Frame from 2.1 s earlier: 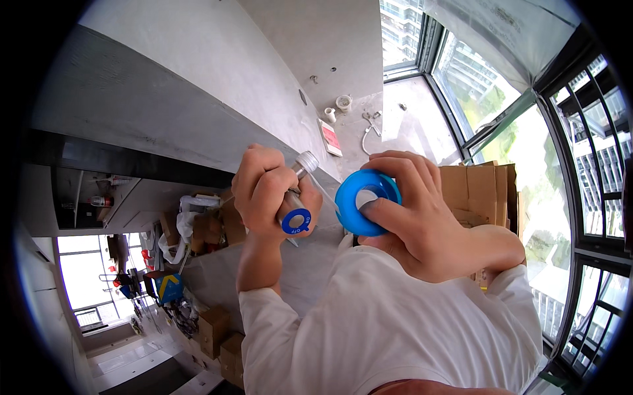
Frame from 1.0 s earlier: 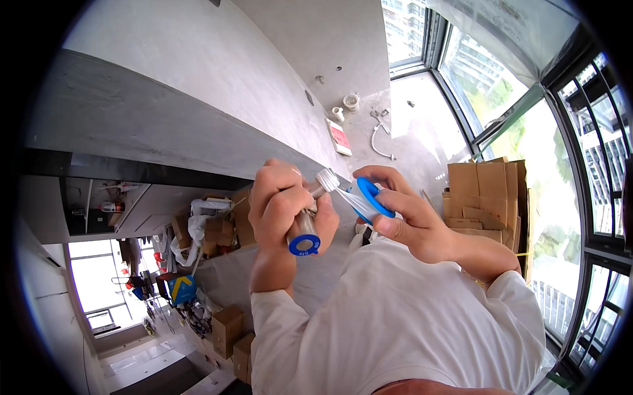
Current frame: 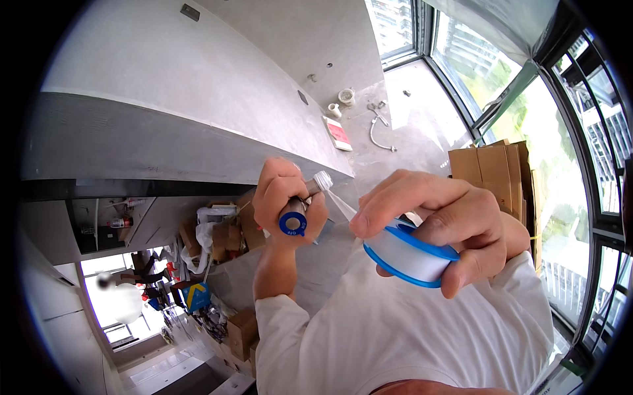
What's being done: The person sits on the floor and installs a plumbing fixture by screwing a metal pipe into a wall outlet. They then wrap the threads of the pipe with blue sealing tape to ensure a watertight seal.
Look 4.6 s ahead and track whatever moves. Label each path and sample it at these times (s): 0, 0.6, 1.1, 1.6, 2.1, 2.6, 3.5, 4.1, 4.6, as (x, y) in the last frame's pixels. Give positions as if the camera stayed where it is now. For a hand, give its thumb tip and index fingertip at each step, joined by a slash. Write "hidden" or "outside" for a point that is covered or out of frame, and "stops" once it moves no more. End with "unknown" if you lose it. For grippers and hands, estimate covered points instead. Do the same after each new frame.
metal angle valve with blue cap: (300, 200) (321, 251) (270, 172) (294, 181) (329, 229) (349, 260) (332, 207) (344, 268) (325, 217)
blue spool of white sealing tape: (408, 254) (327, 124) (372, 206) (389, 204) (381, 187) (341, 146) (407, 280) (331, 149) (402, 270)
left hand: (316, 194)/(301, 194) (353, 234)/(334, 239) (290, 180)/(273, 170) (311, 180)/(295, 178) (340, 207)/(331, 211) (370, 250)/(368, 264) (342, 189)/(331, 192) (363, 238)/(351, 257) (341, 197)/(321, 206)
right hand: (452, 301)/(417, 266) (341, 167)/(325, 130) (375, 232)/(385, 217) (401, 209)/(411, 214) (422, 161)/(377, 210) (365, 171)/(334, 151) (441, 327)/(409, 299) (349, 174)/(331, 156) (423, 303)/(394, 284)

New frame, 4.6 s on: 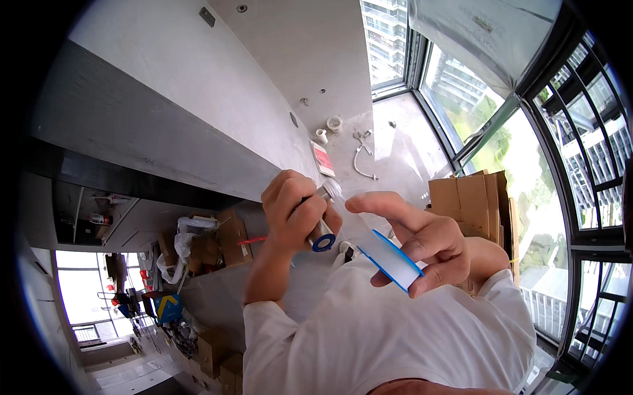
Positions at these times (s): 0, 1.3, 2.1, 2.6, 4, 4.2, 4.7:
metal angle valve with blue cap: (319, 217) (339, 253) (348, 305) (253, 334) (289, 354) (287, 377) (250, 393)
blue spool of white sealing tape: (393, 261) (324, 149) (288, 235) (299, 319) (257, 333) (227, 344) (268, 382)
left hand: (335, 201)/(318, 206) (359, 231)/(350, 242) (351, 278)/(345, 293) (255, 314)/(245, 328) (280, 321)/(274, 339) (289, 353)/(286, 372) (243, 378)/(241, 389)
right hand: (413, 292)/(385, 275) (346, 181)/(323, 159) (335, 250)/(291, 238) (315, 332)/(302, 328) (279, 341)/(260, 340) (246, 341)/(235, 346) (288, 392)/(281, 389)

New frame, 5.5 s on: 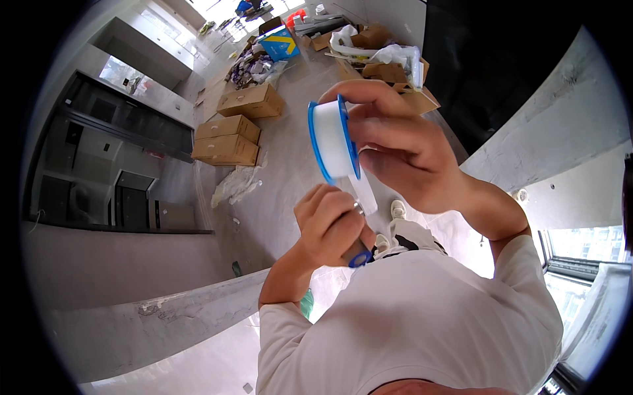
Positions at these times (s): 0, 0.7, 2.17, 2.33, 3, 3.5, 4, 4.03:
metal angle valve with blue cap: (354, 239) (330, 128) (245, 99) (250, 104) (246, 107) (242, 96) (247, 113) (246, 113)
blue spool of white sealing tape: (333, 139) (314, 102) (268, 81) (253, 61) (243, 65) (276, 95) (241, 66) (243, 69)
left hand: (364, 216)/(352, 220) (341, 111)/(331, 114) (258, 88)/(246, 88) (265, 84)/(253, 88) (262, 94)/(249, 95) (253, 89)/(242, 85) (263, 99)/(251, 103) (262, 100)/(250, 104)
right hand: (368, 154)/(341, 153) (334, 118)/(315, 107) (280, 96)/(269, 81) (263, 75)/(248, 64) (256, 68)/(246, 70) (288, 110)/(274, 99) (257, 73)/(244, 70) (259, 77)/(244, 72)

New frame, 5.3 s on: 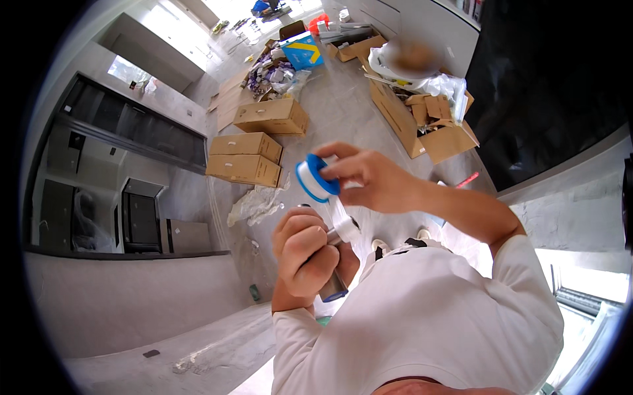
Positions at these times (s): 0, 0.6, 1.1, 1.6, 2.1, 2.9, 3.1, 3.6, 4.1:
metal angle valve with blue cap: (328, 262) (330, 234) (306, 261) (294, 217) (280, 182) (275, 108) (256, 95) (248, 114) (272, 104)
blue spool of white sealing tape: (316, 178) (365, 221) (309, 191) (324, 216) (294, 147) (289, 73) (290, 101) (256, 64) (309, 123)
left hand: (350, 236)/(336, 253) (338, 206)/(330, 215) (323, 234)/(309, 247) (305, 195)/(294, 202) (301, 159)/(284, 167) (296, 100)/(280, 102) (273, 84)/(258, 88) (266, 104)/(255, 105) (290, 99)/(276, 95)
right hand: (341, 203)/(318, 188) (387, 256)/(357, 231) (326, 217)/(310, 203) (341, 246)/(324, 225) (309, 169)/(295, 158) (298, 88)/(287, 81) (290, 118)/(285, 111) (257, 78)/(260, 68) (297, 139)/(297, 127)

